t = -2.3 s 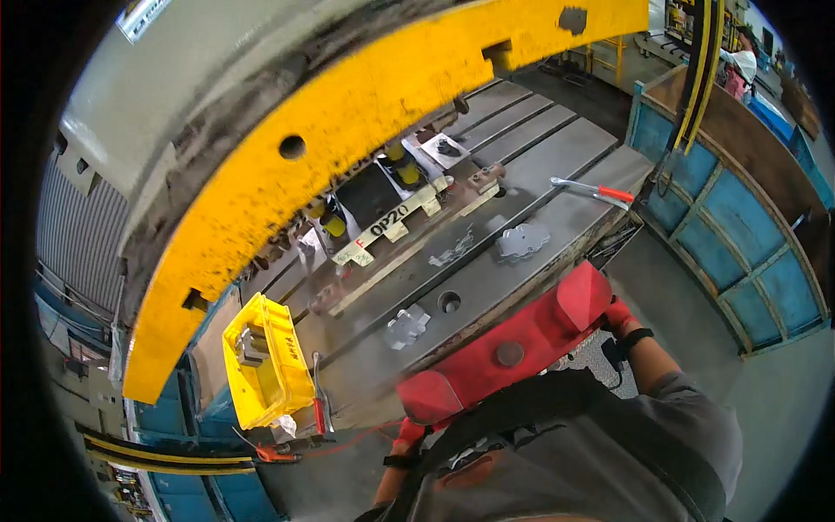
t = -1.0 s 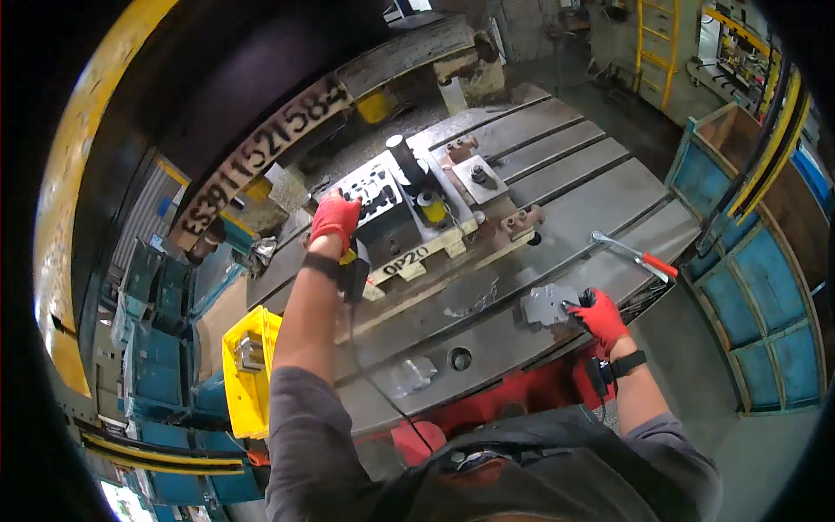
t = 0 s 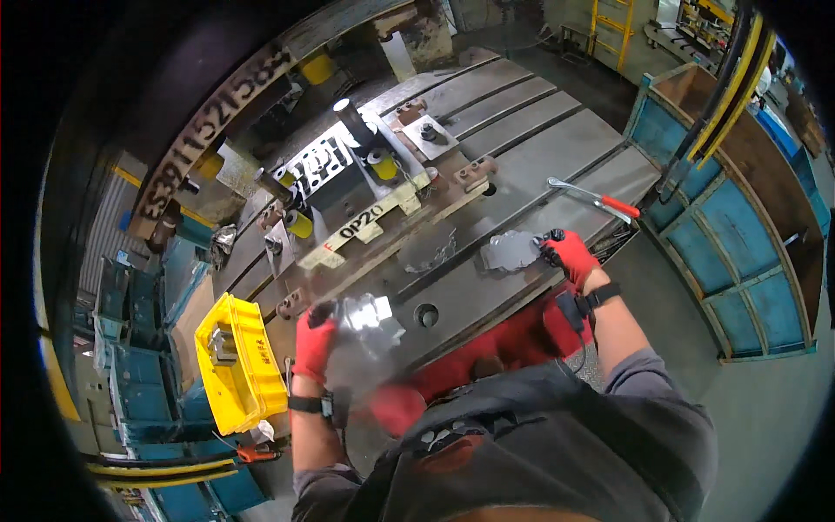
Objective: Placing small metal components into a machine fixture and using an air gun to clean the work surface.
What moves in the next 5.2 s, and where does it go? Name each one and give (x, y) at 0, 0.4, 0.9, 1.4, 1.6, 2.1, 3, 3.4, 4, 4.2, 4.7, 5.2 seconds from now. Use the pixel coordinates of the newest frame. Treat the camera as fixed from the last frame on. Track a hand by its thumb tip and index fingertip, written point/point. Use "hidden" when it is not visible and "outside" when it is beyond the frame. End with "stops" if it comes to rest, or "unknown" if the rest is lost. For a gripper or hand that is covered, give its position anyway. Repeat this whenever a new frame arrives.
stamped metal plate: (365, 313) (383, 336) (389, 330) (384, 337) stops
stamped metal plate: (513, 249) (521, 237) (513, 226) (346, 153) (324, 151) (329, 155) (322, 158) stops
left hand: (332, 318)/(332, 306) (363, 352)/(342, 339) (389, 350)/(364, 320) (338, 410)/(338, 402) (361, 436)/(363, 433) (389, 440)/(392, 440) (394, 430)/(396, 433) (391, 428)/(394, 430) (410, 432)/(408, 426) (407, 421)/(410, 420) stops
right hand: (542, 240)/(541, 242) (552, 232)/(556, 228) (541, 219)/(538, 207) (368, 138)/(367, 126) (334, 137)/(341, 127) (332, 139)/(340, 132) (333, 208)/(324, 177) (324, 211)/(315, 174) (568, 221)/(569, 210) (621, 274)/(620, 273) (579, 315)/(581, 306) (583, 309)/(582, 308)

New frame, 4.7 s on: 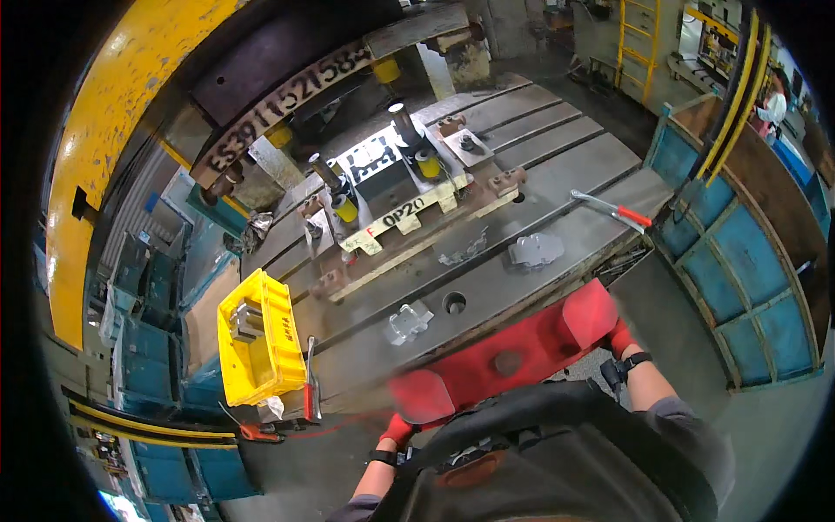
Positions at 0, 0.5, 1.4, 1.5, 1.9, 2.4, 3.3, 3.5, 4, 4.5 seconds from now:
stamped metal plate: (368, 155) (368, 155) (368, 155) (368, 155) (373, 153) (363, 147) (372, 163) (383, 250) (403, 312) (404, 316)
flat metal blank: (536, 248) (536, 248) (536, 248) (536, 248) (540, 250) (538, 248) (540, 246) (552, 234) (535, 235) (537, 236)
left hand: (421, 410)/(424, 409) (421, 411)/(422, 408) (357, 272)/(361, 263) (357, 225)/(361, 220) (360, 160)/(345, 165) (343, 141)/(347, 145) (341, 166)/(346, 167) (352, 256)/(355, 250) (363, 333)/(352, 316) (358, 340)/(352, 319)
right hand: (594, 323)/(597, 316) (598, 315)/(598, 315) (558, 248)/(576, 241) (553, 249)/(572, 240) (555, 250)/(569, 246) (558, 248)/(574, 242) (573, 241)/(581, 239) (574, 236)/(583, 225) (570, 234)/(567, 225) (572, 232)/(571, 227)

